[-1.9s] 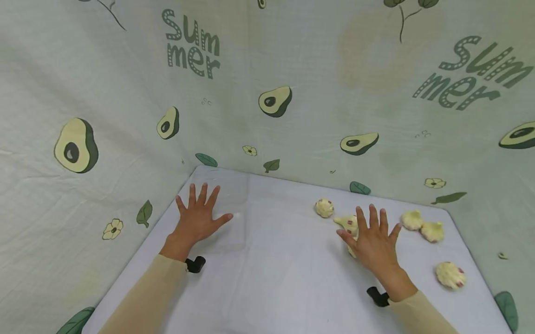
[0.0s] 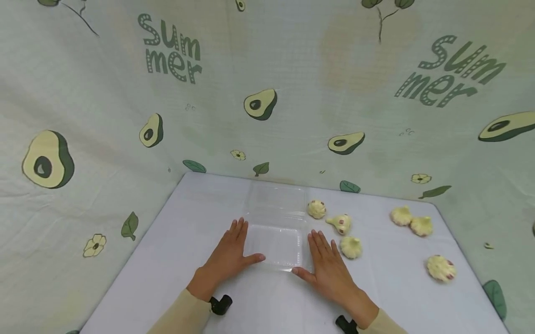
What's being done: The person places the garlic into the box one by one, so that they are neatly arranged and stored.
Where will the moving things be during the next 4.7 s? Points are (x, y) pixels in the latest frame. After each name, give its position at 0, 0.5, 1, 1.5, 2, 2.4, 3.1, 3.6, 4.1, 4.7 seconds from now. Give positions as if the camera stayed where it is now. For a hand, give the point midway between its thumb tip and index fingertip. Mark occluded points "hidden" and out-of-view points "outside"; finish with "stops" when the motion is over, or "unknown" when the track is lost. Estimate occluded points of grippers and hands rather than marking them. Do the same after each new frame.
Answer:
left hand: (255, 242) (240, 229) stops

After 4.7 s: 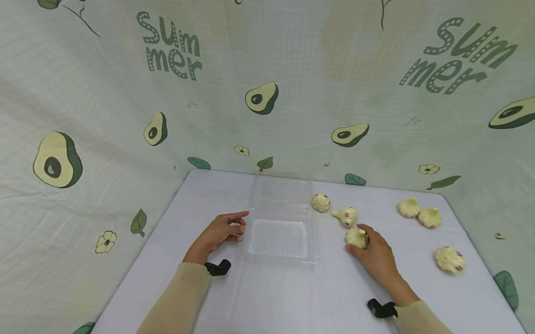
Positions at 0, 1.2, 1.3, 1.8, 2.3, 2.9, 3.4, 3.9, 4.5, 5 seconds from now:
garlic bulb: (357, 239) (341, 221) (337, 220) (320, 212) (293, 204) (269, 215) (265, 222) stops
right hand: (357, 239) (341, 224) (337, 222) (319, 214) (290, 205) (265, 216) (262, 223) stops

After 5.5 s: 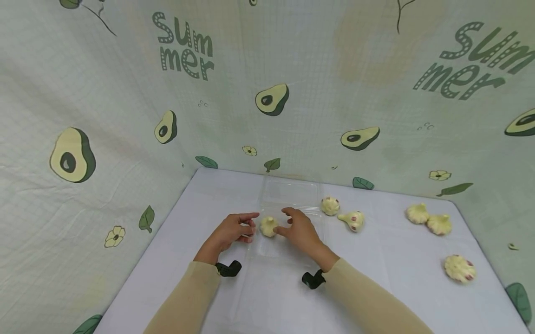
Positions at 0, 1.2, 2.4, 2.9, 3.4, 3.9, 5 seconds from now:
garlic bulb: (354, 221) (354, 221) (356, 220) (356, 219) (353, 213) (341, 211) (298, 217)
right hand: (279, 222) (358, 214) (361, 219) (358, 219) (355, 213) (344, 210) (298, 216)

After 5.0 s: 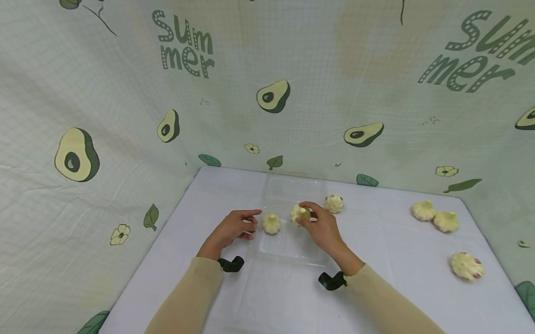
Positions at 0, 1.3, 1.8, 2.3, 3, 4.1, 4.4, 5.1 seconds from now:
garlic bulb: (300, 215) (293, 227) stops
right hand: (301, 214) (294, 226) (292, 226) (292, 227) (294, 223) (344, 196) (341, 198) (338, 202)

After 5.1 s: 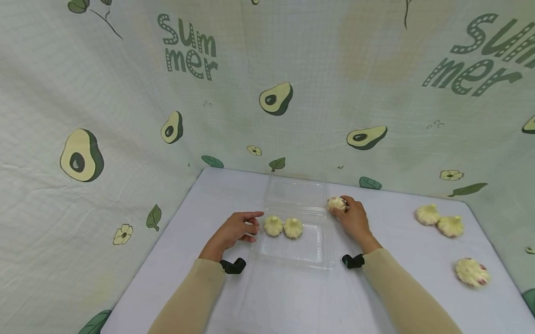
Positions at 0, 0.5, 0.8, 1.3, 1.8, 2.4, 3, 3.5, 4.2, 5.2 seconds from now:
garlic bulb: (337, 205) (346, 203) (347, 202) (347, 204) (345, 204) (341, 206) (336, 209) (331, 211) (332, 213) (329, 224)
right hand: (341, 205) (350, 202) (350, 199) (351, 196) (346, 203) (342, 205) (339, 203) (335, 206) (338, 209) (334, 221)

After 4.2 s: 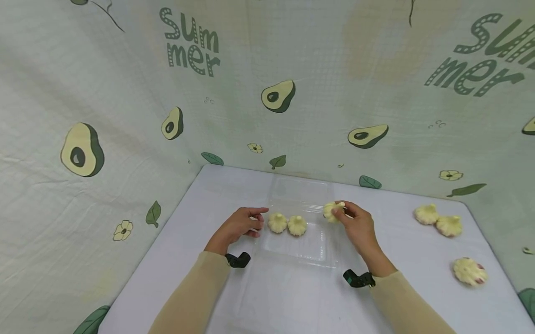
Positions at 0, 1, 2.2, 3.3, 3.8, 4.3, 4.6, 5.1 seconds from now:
garlic bulb: (333, 212) (330, 222) (323, 229) stops
right hand: (339, 208) (334, 220) (325, 228) (325, 228) (325, 227) (325, 226) (325, 223) (336, 215)

